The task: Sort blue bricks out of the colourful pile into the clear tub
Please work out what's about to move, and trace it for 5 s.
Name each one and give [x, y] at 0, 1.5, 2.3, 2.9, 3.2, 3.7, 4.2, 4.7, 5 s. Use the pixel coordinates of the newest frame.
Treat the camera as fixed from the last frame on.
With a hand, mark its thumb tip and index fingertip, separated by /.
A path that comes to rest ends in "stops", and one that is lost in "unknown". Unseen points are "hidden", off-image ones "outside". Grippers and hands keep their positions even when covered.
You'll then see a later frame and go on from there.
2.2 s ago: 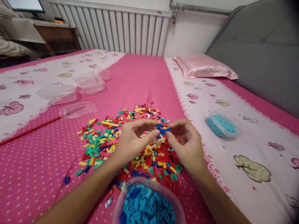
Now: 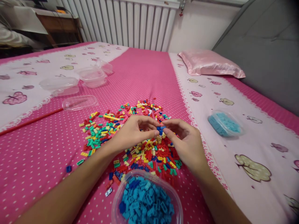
right hand: [164, 128]/[161, 125] [162, 132]/[160, 126] [161, 130]/[163, 125] [162, 129]/[165, 124] [163, 129]/[165, 124] [159, 133]/[159, 130] [160, 130]/[159, 127] [160, 133]/[163, 128] [160, 134]/[163, 128]

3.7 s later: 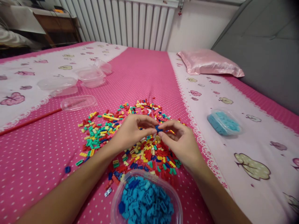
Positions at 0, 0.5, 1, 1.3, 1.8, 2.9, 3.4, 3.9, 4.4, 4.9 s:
dark blue brick cluster: [158, 129] [160, 130] [160, 131] [160, 131] [151, 133] hidden hidden hidden [166, 135] [165, 135]
left hand: [159, 132]/[159, 128] [159, 132]/[160, 130] [159, 134]/[162, 127] [159, 134]/[160, 132] [151, 135]/[151, 133] [159, 156]/[160, 153] [159, 160]/[154, 155] unknown
right hand: [158, 132]/[158, 129] [160, 130]/[158, 126] [159, 133]/[162, 127] [159, 133]/[162, 127] [166, 125]/[163, 121] [170, 135]/[173, 134] [178, 145]/[173, 143] [172, 142]/[169, 142] [166, 138]/[166, 133] [167, 135]/[167, 133]

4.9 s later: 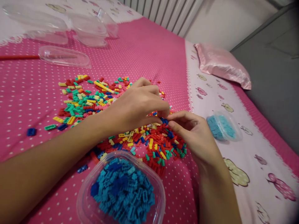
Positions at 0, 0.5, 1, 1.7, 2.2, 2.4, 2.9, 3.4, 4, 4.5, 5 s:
dark blue brick cluster: [164, 121] [163, 121] [161, 120] [155, 103] [155, 101] [155, 100] [161, 115] [161, 118] [160, 118] [153, 109] [151, 100]
left hand: [165, 119]/[163, 118] [163, 122]/[165, 119] [161, 118]/[163, 120] [150, 104]/[156, 102] [154, 103]/[158, 100] [155, 103]/[158, 99] [161, 119]/[159, 113] [160, 123]/[159, 116] [160, 124]/[153, 118] [150, 111]/[154, 108] [150, 102]/[155, 96]
right hand: [166, 121]/[166, 119] [165, 121]/[175, 113] [165, 120]/[176, 108] [145, 145]/[145, 140] [149, 143]/[145, 145] [148, 141]/[149, 144] [168, 116]/[166, 115] [163, 121]/[164, 110] [163, 121]/[158, 114] [162, 121]/[162, 109] [137, 152]/[138, 149]

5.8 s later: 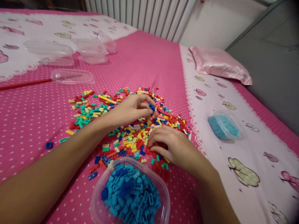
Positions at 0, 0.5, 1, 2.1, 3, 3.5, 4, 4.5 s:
dark blue brick cluster: [152, 108] [151, 110] [161, 114] [154, 109] [161, 121] stops
left hand: [153, 114]/[155, 109] [150, 114]/[154, 110] [163, 119]/[164, 113] [153, 113]/[158, 109] [164, 129]/[156, 123] [164, 126]/[153, 123] [164, 126]/[152, 124] [163, 131]/[156, 119]
right hand: [150, 148]/[149, 150] [154, 136]/[153, 137] [163, 118]/[167, 117] [140, 157]/[137, 152] [166, 120]/[165, 118] [165, 120]/[164, 120] [163, 121]/[163, 122] [162, 119]/[164, 121]

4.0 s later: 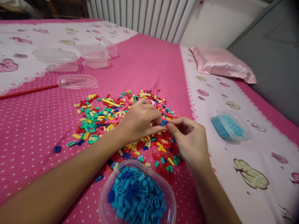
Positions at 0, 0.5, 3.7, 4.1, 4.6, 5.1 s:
left hand: [167, 128]/[156, 127] [166, 133]/[159, 121] [158, 118]/[162, 118] [165, 116]/[166, 115] [168, 116]/[168, 114] [166, 120]/[167, 115]
right hand: [166, 123]/[166, 124] [166, 121]/[167, 123] [163, 125]/[161, 125] [166, 122]/[168, 120] [165, 124]/[171, 117] [168, 125]/[182, 113]

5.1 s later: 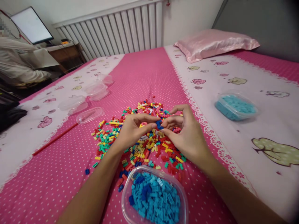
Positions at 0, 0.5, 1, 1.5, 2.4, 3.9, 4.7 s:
dark blue brick cluster: [159, 125] [158, 125] [159, 125] [153, 119] hidden [186, 203] [186, 203]
clear tub of mixed blue bricks: [155, 198] [155, 198] [155, 198] [155, 198] [164, 214] [165, 197] [165, 197]
left hand: [159, 125]/[160, 120] [158, 126]/[158, 122] [161, 130]/[161, 121] [154, 124]/[157, 115] outside/[168, 205] [169, 120]/[161, 131] [169, 136]/[173, 131]
right hand: [162, 128]/[170, 115] [165, 128]/[167, 117] [165, 129]/[167, 118] [167, 124]/[174, 110] [173, 126]/[170, 124] [183, 140]/[181, 140] [167, 138]/[176, 133]

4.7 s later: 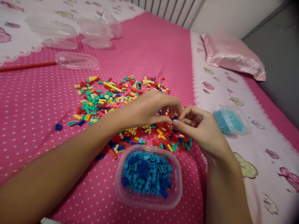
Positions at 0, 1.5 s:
right hand: [170, 122]/[181, 121] [172, 115]/[174, 118]

